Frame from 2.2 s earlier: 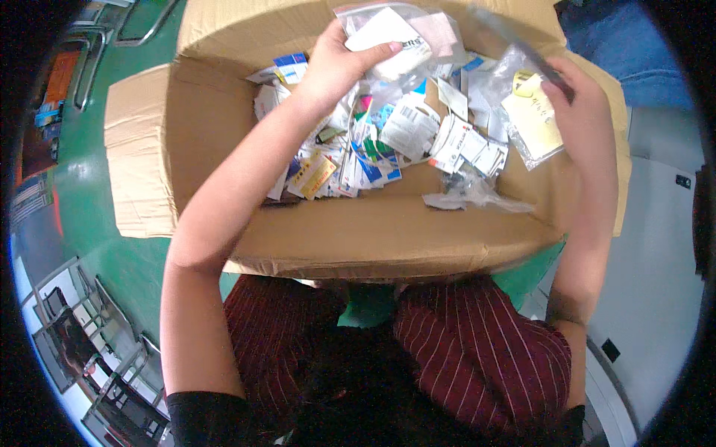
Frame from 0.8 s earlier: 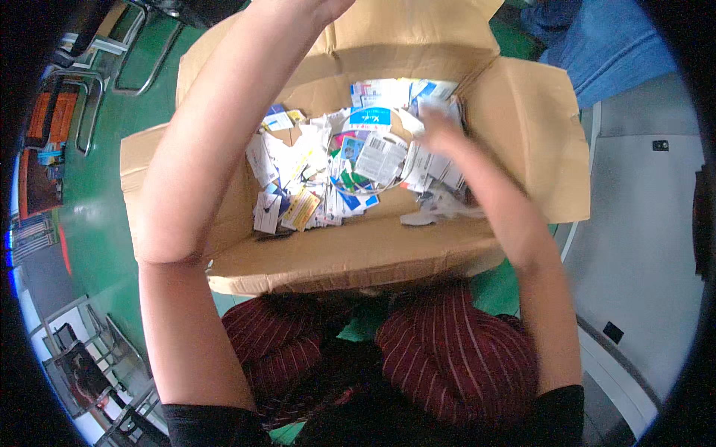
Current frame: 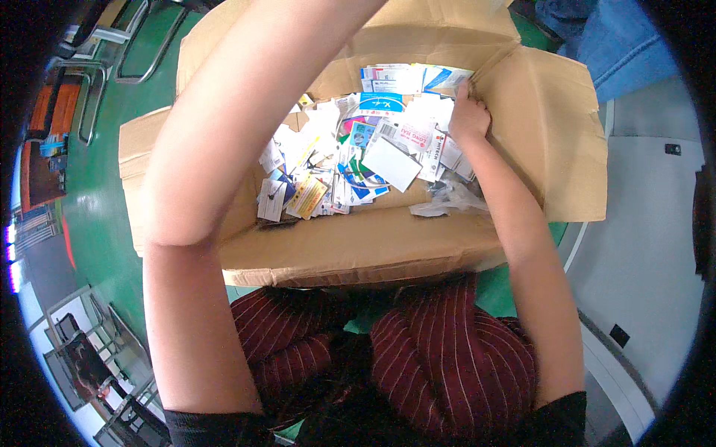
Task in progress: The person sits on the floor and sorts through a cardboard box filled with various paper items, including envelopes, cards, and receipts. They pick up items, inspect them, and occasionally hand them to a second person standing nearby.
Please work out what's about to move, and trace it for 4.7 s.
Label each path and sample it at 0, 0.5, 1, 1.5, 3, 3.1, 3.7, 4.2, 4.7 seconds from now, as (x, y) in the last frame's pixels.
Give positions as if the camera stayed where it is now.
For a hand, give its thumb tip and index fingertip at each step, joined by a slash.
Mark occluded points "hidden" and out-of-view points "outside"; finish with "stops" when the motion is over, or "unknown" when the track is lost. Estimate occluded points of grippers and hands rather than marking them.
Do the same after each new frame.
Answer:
clear plastic sleeve with banknotes: hidden (453, 110) (472, 85) (455, 99) (641, 51) (643, 49) hidden (643, 44) hidden
right hand: (458, 113)/(465, 83) (458, 110)/(459, 103) (480, 78)/(470, 74) (472, 74)/(459, 95) unknown

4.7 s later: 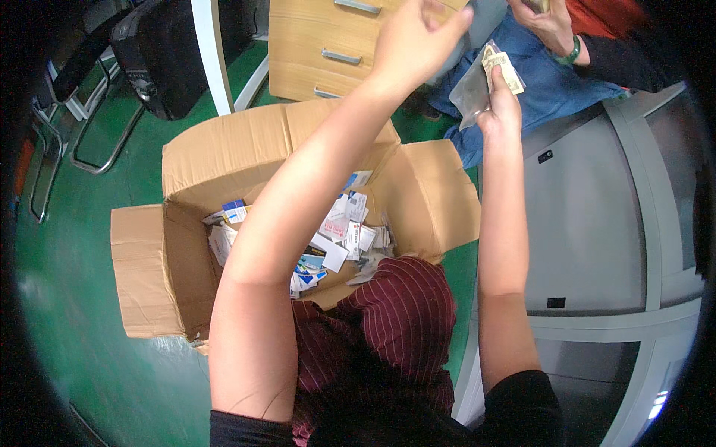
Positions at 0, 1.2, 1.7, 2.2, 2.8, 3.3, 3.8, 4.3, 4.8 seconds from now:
clear plastic sleeve with banknotes: (488, 80) outside outside outside hidden hidden hidden hidden hidden
left hand: (468, 21)/(442, 12) (340, 42)/(339, 40) (328, 59)/(344, 70) (352, 145)/(346, 147) (349, 195)/(348, 181) (272, 317)/(266, 296) (294, 339)/(290, 314) (281, 302)/(274, 282) (359, 288)/(361, 281)
right hand: (494, 66)/(490, 60) outside outside outside (346, 99)/(347, 96) (355, 221)/(357, 202) (368, 243)/(371, 216) (350, 236)/(353, 226) (347, 227)/(345, 224)

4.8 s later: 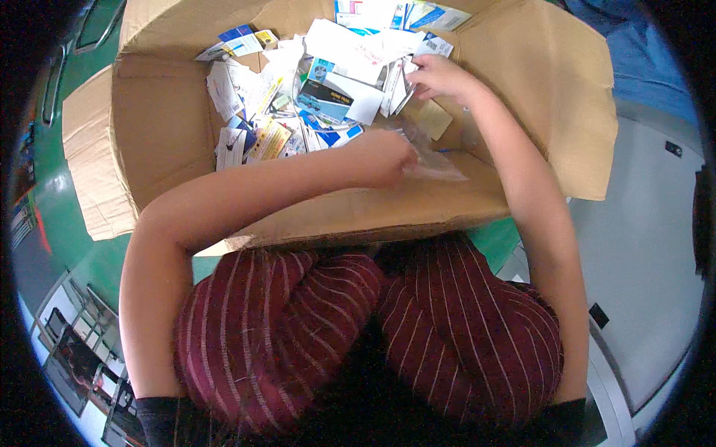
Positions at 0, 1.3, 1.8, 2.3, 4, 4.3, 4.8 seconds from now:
clear red-striped zip bag with small items: (423, 156) (261, 60) (185, 86) (182, 98) (146, 127) (150, 125) (148, 132)
loose pile of cards and paper scraps: (319, 89) (319, 89) (319, 89) (319, 89) (350, 98) (350, 96) (352, 93)
left hand: (399, 172)/(405, 162) (188, 69)/(217, 36) (131, 75)/(149, 56) (139, 83)/(170, 63) (108, 120)/(107, 110) stops
right hand: (406, 75)/(404, 70) (408, 8)/(411, 17) (445, 102)/(454, 85) (406, 28)/(407, 20) (337, 125)/(322, 102) (281, 134)/(283, 108) (268, 126)/(283, 128)

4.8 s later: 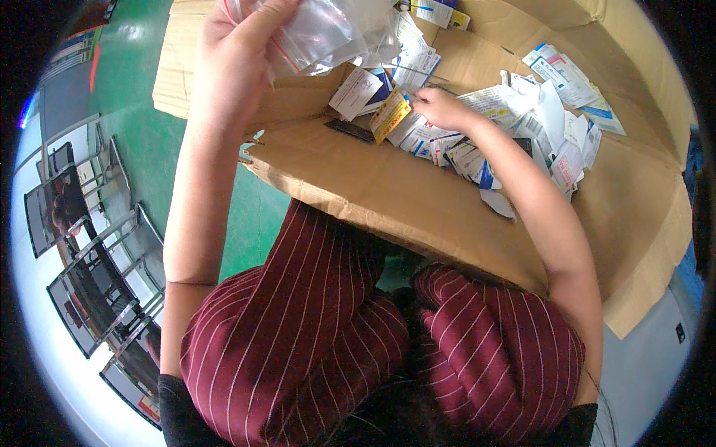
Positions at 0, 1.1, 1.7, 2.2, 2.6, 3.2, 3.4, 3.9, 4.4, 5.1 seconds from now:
loose pile of cards and paper scraps: (492, 129) (492, 129) (492, 129) (492, 129) (492, 129) (492, 129) (492, 129) (492, 129) (496, 135) (508, 136)
right hand: (407, 101)/(416, 111) (612, 70)/(596, 57) unknown

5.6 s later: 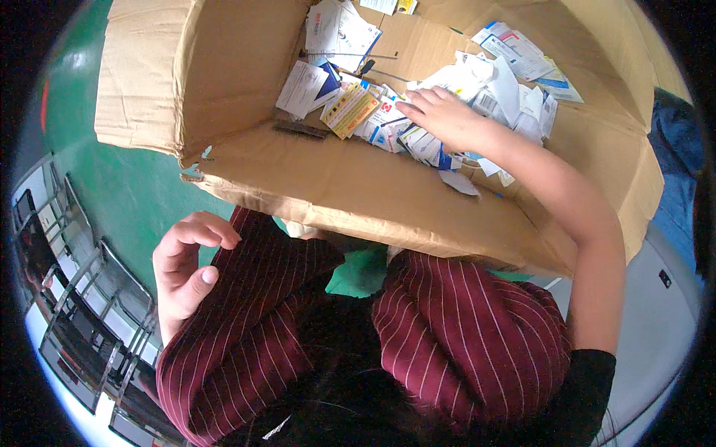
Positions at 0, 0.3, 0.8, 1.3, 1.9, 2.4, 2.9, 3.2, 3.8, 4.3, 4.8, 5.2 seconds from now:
stack of blue and white business cards: hidden (437, 140) (460, 127) (491, 70) (485, 87) (497, 95) (453, 61) (482, 102) (425, 119) (249, 94) (244, 104) (251, 105)
left hand: (220, 277)/(217, 244) (215, 280)/(214, 249) (218, 272)/(213, 242) (516, 83)/(509, 38) (529, 119)/(505, 10) (539, 174)/(513, 2) (487, 26)/outside (497, 84)/(509, 76) (428, 105)/(471, 65) (259, 103)/(276, 33) (250, 111)/(278, 48) (262, 115)/(291, 47)
right hand: (442, 141)/(401, 105) (455, 151)/(433, 104) (469, 141)/(470, 123) (502, 74)/(479, 50) (516, 57)/(473, 56) (538, 82)/(496, 72) (495, 164)/(558, 83) (449, 149)/(515, 7) (426, 143)/(413, 45) (417, 136)/(423, 111) (408, 129)/(414, 100) (406, 144)/(415, 125)

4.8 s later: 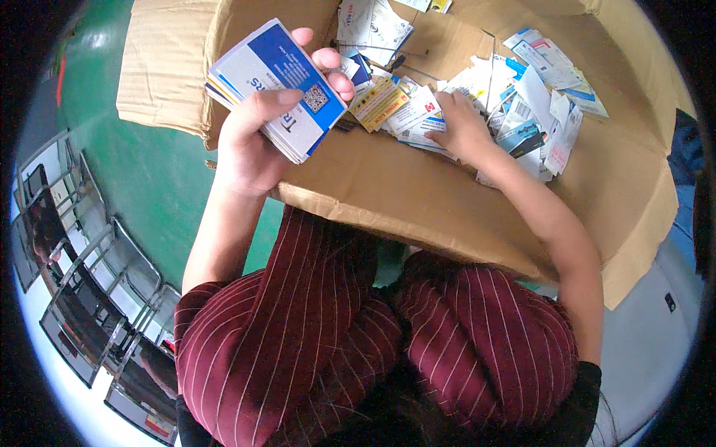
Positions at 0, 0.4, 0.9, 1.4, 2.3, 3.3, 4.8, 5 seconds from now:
stack of blue and white business cards: (277, 89) (285, 90) (323, 92) (377, 71) (319, 53) (294, 87) (394, 91) (389, 100)
small bunch of white cards with blue edge: (421, 117) (415, 121) (489, 90) (388, 59) (323, 50) (300, 84) hidden hidden
left hand: (286, 97)/(314, 36) (298, 102)/(328, 36) (351, 90)/(361, 44) (409, 51)/(445, 17) (338, 44)/(364, 13) (314, 65)/(315, 27) (373, 87)/(431, 50) (353, 71)/(432, 46)
right hand: (433, 128)/(442, 100) (430, 143)/(440, 124) (494, 93)/(490, 87) (433, 87)/(437, 29) (405, 5)/outside (372, 95)/(402, 74) (406, 110)/outside (400, 120)/outside

